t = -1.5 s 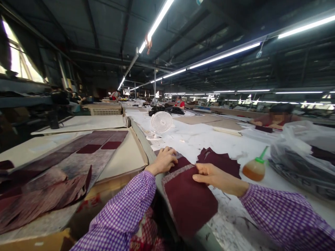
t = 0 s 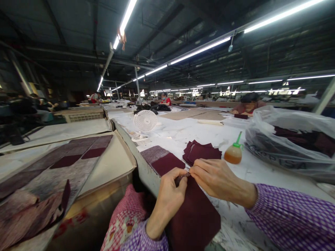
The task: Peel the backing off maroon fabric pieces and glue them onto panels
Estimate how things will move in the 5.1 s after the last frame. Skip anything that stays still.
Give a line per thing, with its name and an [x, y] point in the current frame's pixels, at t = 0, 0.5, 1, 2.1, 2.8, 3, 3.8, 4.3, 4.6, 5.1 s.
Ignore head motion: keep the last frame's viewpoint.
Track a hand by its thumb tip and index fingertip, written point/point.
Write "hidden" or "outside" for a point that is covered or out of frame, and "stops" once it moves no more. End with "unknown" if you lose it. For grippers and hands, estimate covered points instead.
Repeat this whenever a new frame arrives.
maroon fabric piece: [193, 213] [193, 221] [179, 223] [200, 206] [200, 207] [201, 207] [200, 207] stops
left hand: [187, 176]/[192, 177] [185, 184]/[193, 186] [179, 186]/[183, 187] [191, 176]/[196, 179] [193, 177]/[196, 182] [193, 177]/[195, 183] [181, 182]/[187, 186] [180, 185]/[181, 185] [178, 188]/[179, 191] [173, 191]/[177, 192]
right hand: [196, 173]/[196, 177] [198, 181]/[197, 184] [198, 167]/[197, 169] [201, 172]/[198, 174] [198, 176]/[198, 179] [202, 176]/[199, 178] [202, 179]/[192, 181] [200, 182]/[184, 183] [200, 182]/[182, 184] [195, 182]/[182, 181]

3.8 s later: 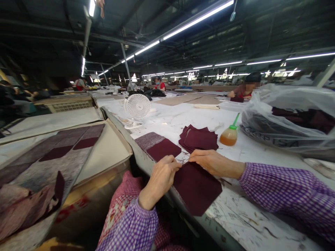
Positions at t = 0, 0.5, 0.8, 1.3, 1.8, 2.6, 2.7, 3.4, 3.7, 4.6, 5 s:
maroon fabric piece: [196, 188] [195, 189] [196, 190] [195, 190] [200, 178] [198, 181] [198, 181] [198, 181] [199, 181] [202, 137] [202, 137]
maroon fabric piece: [163, 149] [163, 149] [163, 149] [163, 149] [163, 149] [163, 149] [163, 149] [163, 149] [163, 149] [165, 147] [128, 138]
left hand: [178, 166]/[183, 170] [176, 169]/[178, 169] [174, 172]/[176, 175] [169, 175]/[173, 176] [172, 169]/[176, 169] [169, 165]/[172, 166] [171, 167]/[172, 166] [164, 165]/[167, 165] [172, 160]/[169, 156] [158, 149]/[162, 151] [121, 143]/[121, 144]
right hand: [198, 162]/[188, 164] [196, 165]/[180, 167] [197, 165]/[179, 168] [192, 165]/[178, 165] [192, 158]/[186, 157] [186, 166]/[176, 168] [187, 166]/[177, 168] [191, 165]/[173, 165] [188, 166]/[188, 165] [175, 138]/[173, 141] [167, 151]/[165, 149]

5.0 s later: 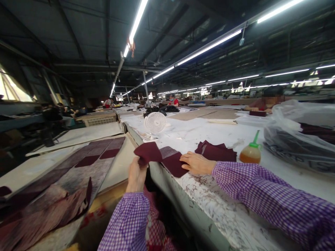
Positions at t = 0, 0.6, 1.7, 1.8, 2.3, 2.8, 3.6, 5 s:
maroon fabric piece: [149, 152] [196, 181] [220, 201] [219, 201] [219, 203] [220, 202] [217, 203] [209, 205]
left hand: [142, 156]/[142, 157] [199, 199]/[205, 200] [205, 176]/[208, 178] [205, 176]/[209, 178] [208, 179]/[211, 183] [210, 181]/[211, 184] [203, 179]/[207, 182] [179, 175]/[181, 178]
right hand: [182, 166]/[180, 164] [201, 161]/[198, 166] [218, 173]/[214, 175] [218, 174]/[214, 176] [216, 177]/[216, 180] [221, 169]/[216, 172] [218, 179]/[210, 182] [204, 182]/[186, 181]

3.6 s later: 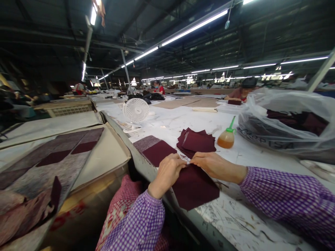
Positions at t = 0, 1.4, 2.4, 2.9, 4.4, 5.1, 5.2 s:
maroon fabric piece: [194, 187] [191, 188] [194, 141] stops
maroon fabric piece: [159, 153] [159, 153] [161, 151] [118, 145] [192, 181] stops
left hand: [184, 164]/[187, 166] [159, 163]/[162, 166] [154, 149]/[155, 150] [119, 148]/[117, 149] [185, 159]/[188, 160] [184, 161]/[189, 164] [183, 161]/[188, 162]
right hand: [197, 163]/[190, 166] [184, 167]/[167, 168] [166, 145]/[165, 148] [158, 151]/[157, 149] [198, 157]/[196, 159] [204, 157]/[193, 158] [199, 161]/[188, 163]

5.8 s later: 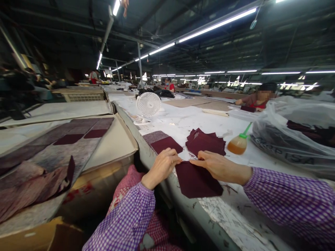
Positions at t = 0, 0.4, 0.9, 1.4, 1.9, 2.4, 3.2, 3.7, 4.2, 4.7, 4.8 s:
maroon fabric piece: [197, 180] [196, 180] [197, 180] [208, 153] [247, 123] [205, 147] [208, 142] stops
maroon fabric piece: [166, 145] [166, 145] [166, 145] [166, 145] [166, 145] [166, 145] [176, 154] [185, 161] [202, 185] stops
left hand: [181, 161]/[182, 164] [176, 159]/[177, 164] [176, 155]/[173, 150] [176, 149]/[178, 149] [190, 153]/[200, 152] [174, 151]/[174, 151] unknown
right hand: [206, 164]/[189, 163] [198, 161]/[179, 161] [189, 163]/[191, 163] [205, 140]/[204, 141] [222, 116]/[217, 123] [203, 136]/[200, 135] [166, 146]/[164, 143] [188, 142]/[183, 148] [205, 166]/[198, 156] [209, 159]/[206, 162] [210, 159]/[207, 162]

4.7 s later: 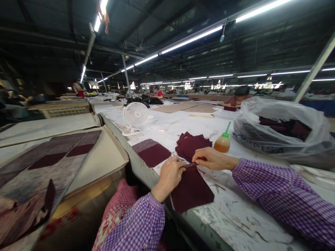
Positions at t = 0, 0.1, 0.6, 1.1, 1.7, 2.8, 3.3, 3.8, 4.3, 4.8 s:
maroon fabric piece: [191, 189] [191, 189] [191, 189] [190, 188] [185, 189] [185, 189] [195, 150] [196, 144] stops
maroon fabric piece: [154, 155] [154, 155] [154, 155] [154, 155] [154, 155] [154, 155] [158, 152] [152, 152] [98, 139] [172, 176]
left hand: [184, 168]/[188, 168] [184, 168]/[188, 168] [181, 166]/[188, 166] [181, 167]/[187, 171] [168, 170]/[171, 174] [165, 161]/[162, 158] [154, 152]/[157, 154] [148, 147]/[149, 149] [93, 136]/[92, 140] [185, 184]/[189, 187]
right hand: [196, 161]/[194, 165] [197, 162]/[195, 165] [196, 163]/[195, 166] [199, 163]/[193, 166] [192, 169]/[184, 172] [181, 169]/[183, 169] [195, 138]/[190, 136] [161, 154]/[158, 153] [161, 157]/[157, 154] [184, 153]/[182, 158]

